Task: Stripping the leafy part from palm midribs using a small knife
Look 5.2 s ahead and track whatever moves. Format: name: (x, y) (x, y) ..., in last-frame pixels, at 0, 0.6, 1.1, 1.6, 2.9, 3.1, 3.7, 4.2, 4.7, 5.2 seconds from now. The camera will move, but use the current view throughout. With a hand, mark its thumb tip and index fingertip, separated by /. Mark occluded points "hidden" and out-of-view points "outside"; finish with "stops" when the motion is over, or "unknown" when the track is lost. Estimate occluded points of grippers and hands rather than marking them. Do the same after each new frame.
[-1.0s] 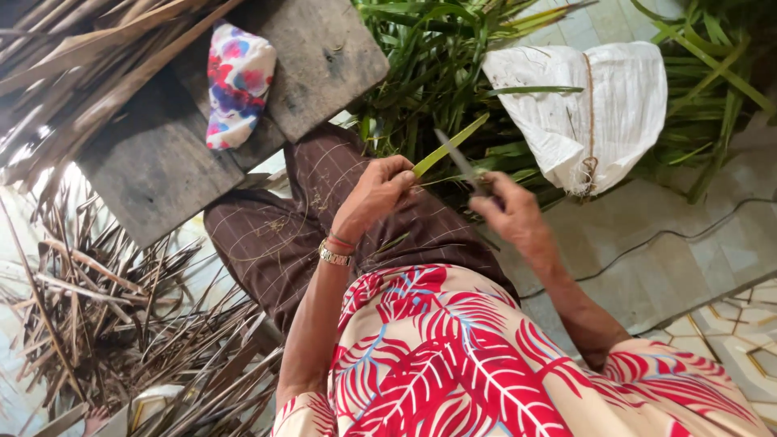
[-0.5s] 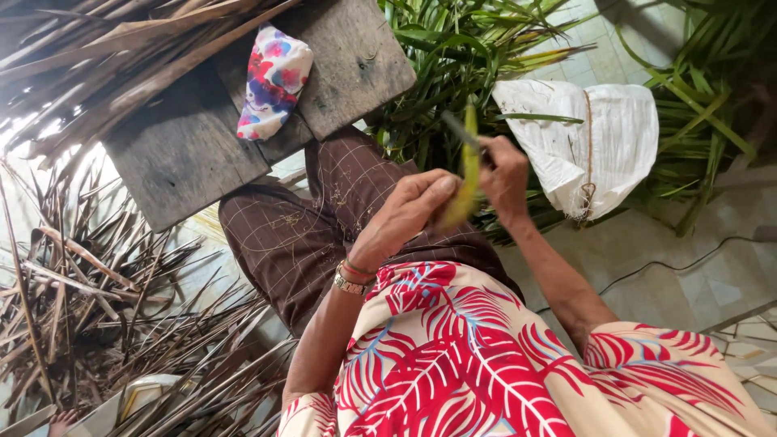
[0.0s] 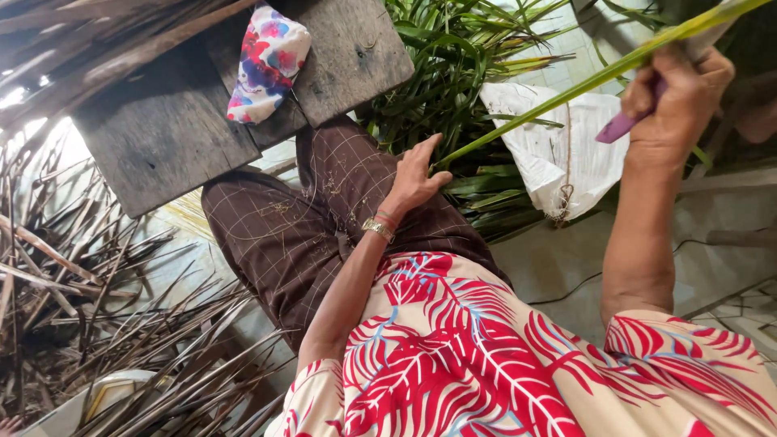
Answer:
small knife with purple handle: (662, 83) (656, 81) (535, 149) (499, 174) (500, 164) (495, 164) (462, 142) (486, 121) (590, 65) (484, 146)
green palm leaflet with midrib: (601, 76) (593, 84) (518, 73) (477, 76) (475, 99) (465, 88) (476, 87) (492, 98) (482, 101) (525, 44)
left hand: (446, 176)/(439, 136) (438, 159)/(447, 168) (447, 158)/(446, 155) (439, 150)/(438, 160) (435, 162)/(433, 164) (433, 162)/(432, 163) (439, 167)/(431, 164) (434, 164)/(432, 167) (388, 191)/(395, 192) (446, 144)/(450, 143)
right hand: (663, 45)/(657, 61) (661, 54)/(656, 56) (522, 149)/(519, 143) (492, 178)/(495, 166) (494, 167)/(490, 158) (486, 167)/(483, 158) (457, 145)/(462, 135) (481, 122)/(485, 113) (584, 68)/(581, 65) (482, 134)/(463, 151)

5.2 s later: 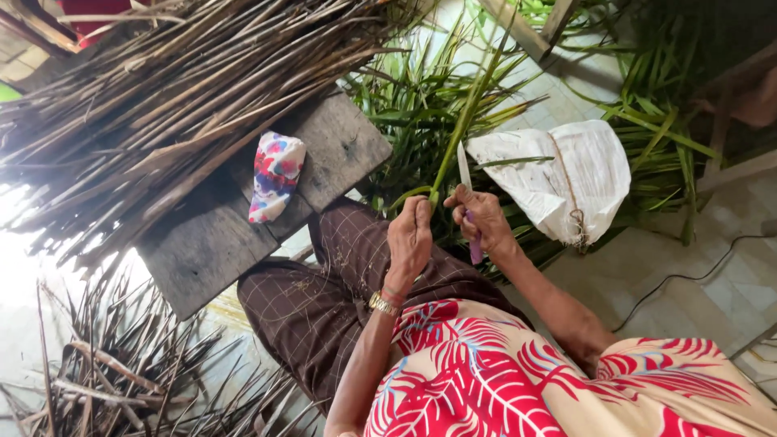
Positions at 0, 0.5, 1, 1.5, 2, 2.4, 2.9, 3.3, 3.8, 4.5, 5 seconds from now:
small knife with purple handle: (467, 197) (461, 199) (453, 198) (449, 180) (464, 165) (425, 213) (423, 212) (431, 186) (442, 175) (449, 152) (474, 134)
green palm leaflet with midrib: (469, 112) (476, 129) (462, 105) (410, 103) (406, 127) (435, 125) (435, 129) (427, 131) (433, 159) (413, 200) (383, 197)
left hand: (423, 207)/(428, 205) (433, 212)/(434, 214) (427, 209)/(428, 211) (418, 202)/(427, 210) (406, 204)/(412, 207) (416, 210)/(420, 209) (411, 213)/(414, 209) (415, 219)/(417, 219) (407, 249)/(408, 249) (364, 309)/(365, 312) (340, 313)/(342, 314)
right hand: (462, 187)/(450, 204) (442, 196)/(446, 204) (432, 197)/(441, 210) (434, 194)/(441, 198) (458, 173)/(460, 168) (430, 219)/(425, 206) (423, 215)/(421, 205) (426, 185)/(425, 180) (436, 166)/(437, 164) (444, 143)/(440, 140) (464, 115)/(464, 114)

